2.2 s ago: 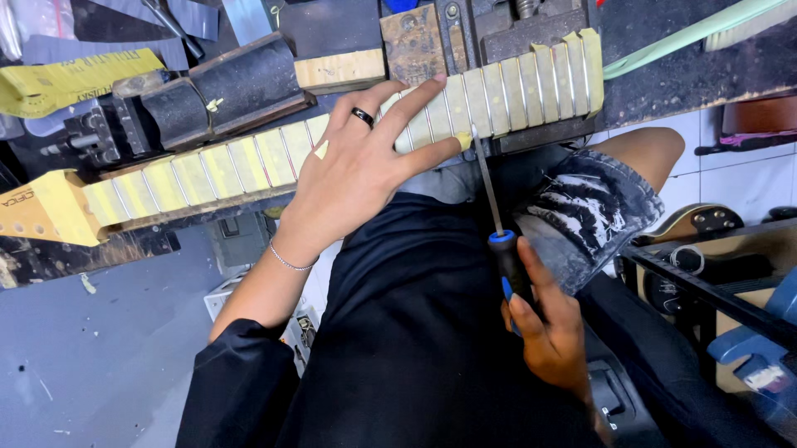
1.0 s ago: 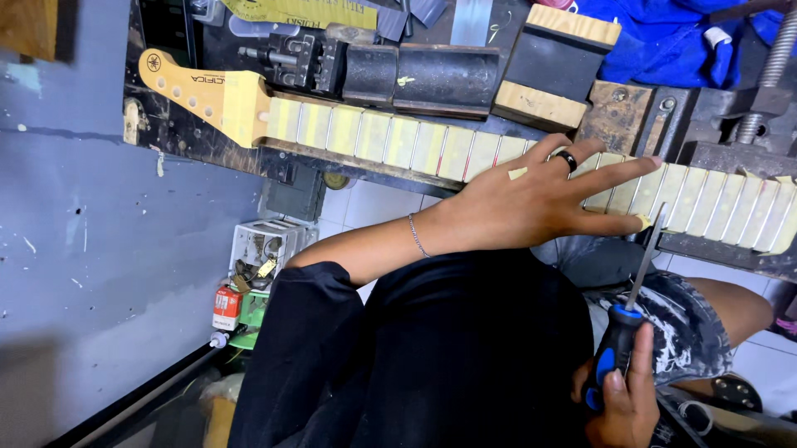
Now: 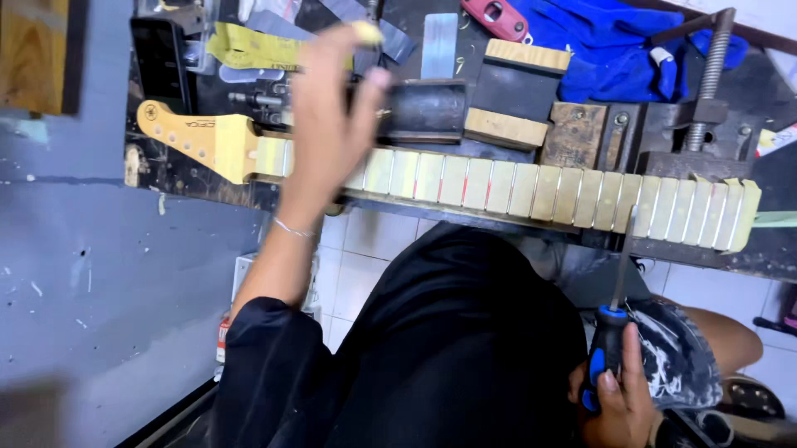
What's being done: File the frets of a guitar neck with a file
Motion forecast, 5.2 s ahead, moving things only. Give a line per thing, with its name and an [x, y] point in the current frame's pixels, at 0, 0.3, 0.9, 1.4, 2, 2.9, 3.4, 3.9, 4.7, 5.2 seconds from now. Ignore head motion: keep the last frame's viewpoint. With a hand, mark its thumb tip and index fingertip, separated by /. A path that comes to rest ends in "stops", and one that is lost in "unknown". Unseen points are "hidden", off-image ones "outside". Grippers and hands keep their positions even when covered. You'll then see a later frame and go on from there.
metal file with black and blue handle: [613, 310] [612, 309] [611, 314] [612, 310] [600, 310] [587, 316] [590, 314] [605, 288] [588, 322] [587, 318]
left hand: [394, 92]/[401, 62] [104, 34]/[95, 21] [143, 41]/[135, 24] [102, 32]/outside [502, 181]/[506, 144] [540, 204]/[591, 226] [532, 194]/[594, 230] [545, 205]/[593, 231] [531, 191]/[594, 231] [532, 195]/[593, 232]
right hand: [611, 375]/[632, 325] [602, 370]/[633, 324] [602, 376]/[634, 330] [601, 371]/[635, 326] [596, 370]/[622, 327] [586, 382]/[596, 332] [592, 381]/[601, 330] [595, 356]/[615, 308] [576, 380]/[600, 338] [578, 378]/[603, 330]

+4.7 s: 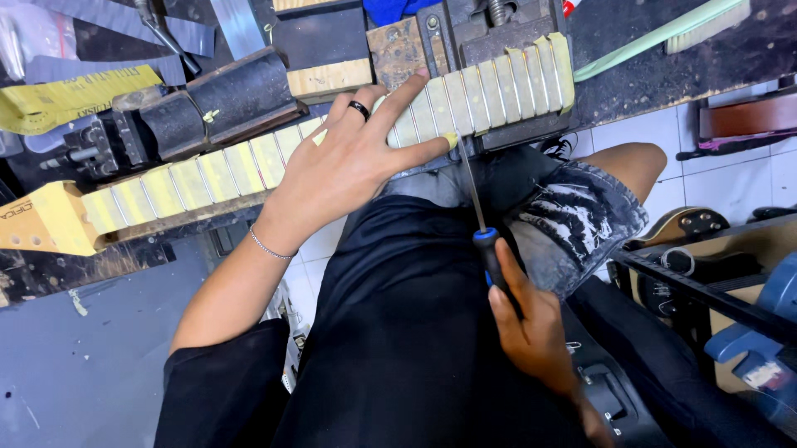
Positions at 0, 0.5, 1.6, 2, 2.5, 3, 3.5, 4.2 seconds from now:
metal file with black and blue handle: [484, 231] [481, 229] [478, 183] [474, 207] [473, 190] [473, 182] [481, 200] [470, 202]
left hand: [366, 134]/[437, 146] [370, 137]/[438, 147] [368, 136]/[435, 146] [370, 137]/[438, 148] [391, 143]/[440, 142] [392, 140]/[439, 140] [391, 137]/[426, 127] [393, 136]/[432, 136]
right hand: [495, 289]/[500, 241] [494, 286]/[498, 232] [497, 247]/[493, 196] [480, 274]/[490, 227] [480, 260]/[489, 211] [485, 253]/[492, 201] [505, 257]/[498, 206] [488, 261]/[486, 210]

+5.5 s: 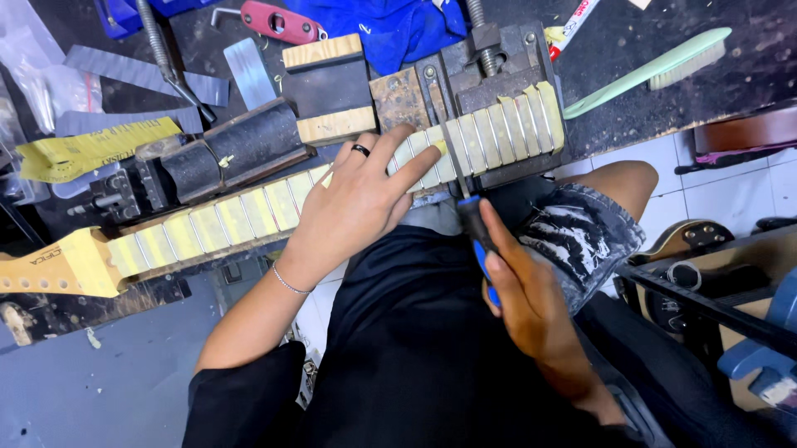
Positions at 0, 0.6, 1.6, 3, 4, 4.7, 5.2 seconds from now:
metal file with black and blue handle: [467, 199] [468, 202] [469, 223] [464, 211] [462, 210] [473, 238] [460, 204]
right hand: [492, 264]/[485, 210] [490, 262]/[487, 211] [468, 280]/[473, 233] [470, 279]/[474, 232] [463, 278]/[461, 231] [473, 293]/[477, 249] [465, 270]/[470, 225]

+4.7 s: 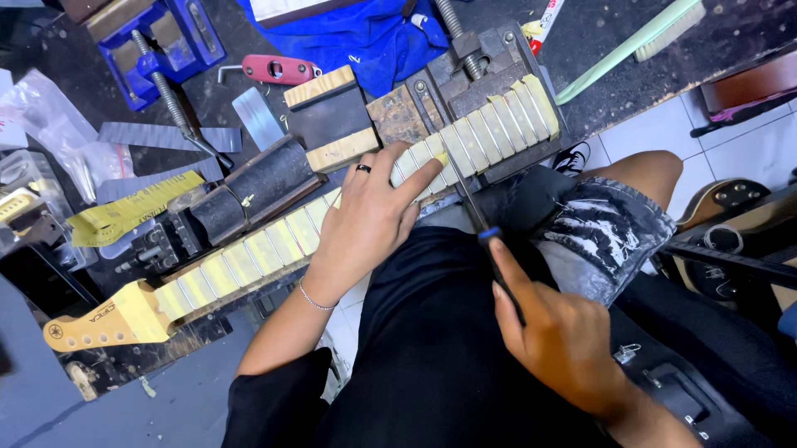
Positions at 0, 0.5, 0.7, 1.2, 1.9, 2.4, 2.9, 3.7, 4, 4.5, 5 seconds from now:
metal file with black and blue handle: [487, 231] [468, 201] [490, 240] [474, 205] [499, 252] [488, 225] [479, 204] [500, 256] [502, 255] [494, 241] [498, 249]
left hand: [408, 196]/[435, 161] [406, 194]/[432, 162] [408, 195]/[434, 161] [411, 195]/[435, 163] [403, 195]/[441, 181] [402, 194]/[444, 177] [410, 190]/[444, 175] [403, 194]/[441, 186] stops
right hand: [495, 285]/[492, 241] [484, 264]/[481, 219] [498, 294]/[498, 247] [491, 272]/[490, 225] [509, 306]/[508, 266] [503, 284]/[504, 244] [495, 264]/[495, 221] [515, 310]/[515, 275] [514, 310]/[515, 274] [506, 288]/[507, 253] [514, 303]/[515, 263]

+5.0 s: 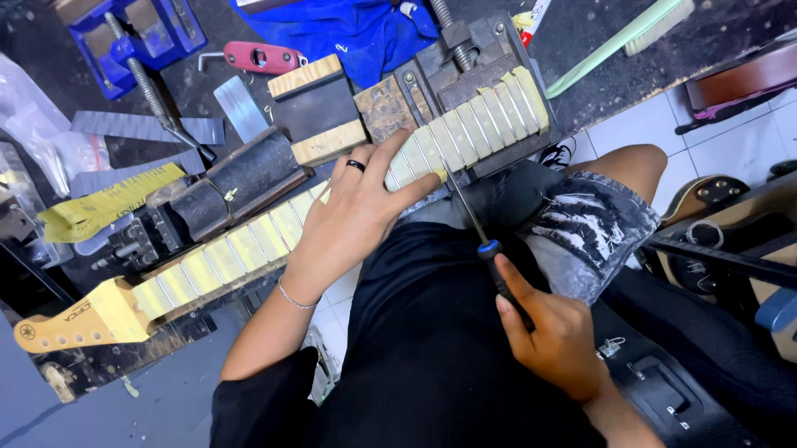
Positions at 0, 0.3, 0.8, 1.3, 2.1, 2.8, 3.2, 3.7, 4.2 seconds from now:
metal file with black and blue handle: [487, 245] [470, 216] [492, 204] [488, 248] [495, 248] [498, 252] [496, 237] [488, 232] [489, 231]
right hand: [504, 299]/[505, 260] [489, 276]/[488, 236] [513, 264]/[512, 214] [499, 299]/[500, 260] [525, 300]/[516, 255] [522, 308]/[515, 260] [533, 283]/[518, 238] [520, 284]/[507, 237] [523, 280]/[507, 235]

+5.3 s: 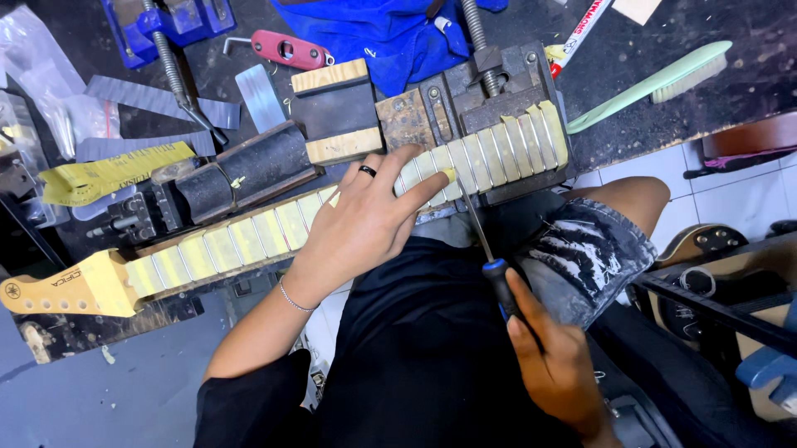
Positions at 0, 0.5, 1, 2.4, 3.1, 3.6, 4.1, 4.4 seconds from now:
metal file with black and blue handle: [493, 264] [492, 260] [492, 255] [491, 254] [483, 238] [482, 244] [486, 238] [479, 246]
left hand: [407, 200]/[440, 179] [412, 201]/[442, 184] [408, 200]/[443, 188] [406, 209]/[436, 178] [408, 204]/[434, 186] [412, 209]/[450, 204] [408, 205]/[441, 194] [410, 207]/[439, 191]
right hand: [516, 323]/[511, 272] [524, 314]/[513, 264] [521, 312]/[513, 262] [525, 296]/[503, 248] [525, 290]/[504, 244] [503, 303]/[500, 258] [522, 288]/[505, 243] [505, 304]/[502, 255]

